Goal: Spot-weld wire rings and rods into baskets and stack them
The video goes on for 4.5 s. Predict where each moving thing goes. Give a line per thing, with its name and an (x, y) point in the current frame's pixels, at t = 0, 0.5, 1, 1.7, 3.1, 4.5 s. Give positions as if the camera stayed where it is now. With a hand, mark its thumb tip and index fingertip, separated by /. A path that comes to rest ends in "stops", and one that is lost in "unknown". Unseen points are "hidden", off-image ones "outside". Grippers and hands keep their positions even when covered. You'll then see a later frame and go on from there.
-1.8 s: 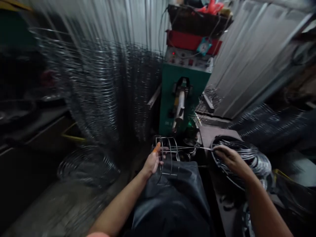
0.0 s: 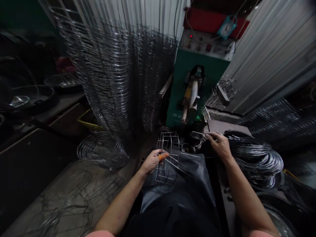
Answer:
small wire basket frame: (167, 156) (175, 137) (178, 132) (179, 132) (177, 134) (177, 129)
bunch of short metal rods: (174, 163) (177, 144) (181, 138) (181, 137) (178, 132) hidden
single short metal rod: (201, 134) (191, 129) (192, 125) (192, 125) (194, 123) (191, 126)
left hand: (169, 153)/(168, 154) (178, 130)/(175, 131) (180, 125)/(177, 127) (180, 125)/(177, 126) (180, 124)/(178, 125) (180, 120)/(177, 121)
right hand: (206, 135)/(204, 135) (196, 128)/(194, 130) (196, 124)/(194, 126) (195, 124)/(194, 126) (182, 138)/(181, 140) (195, 126)/(193, 128)

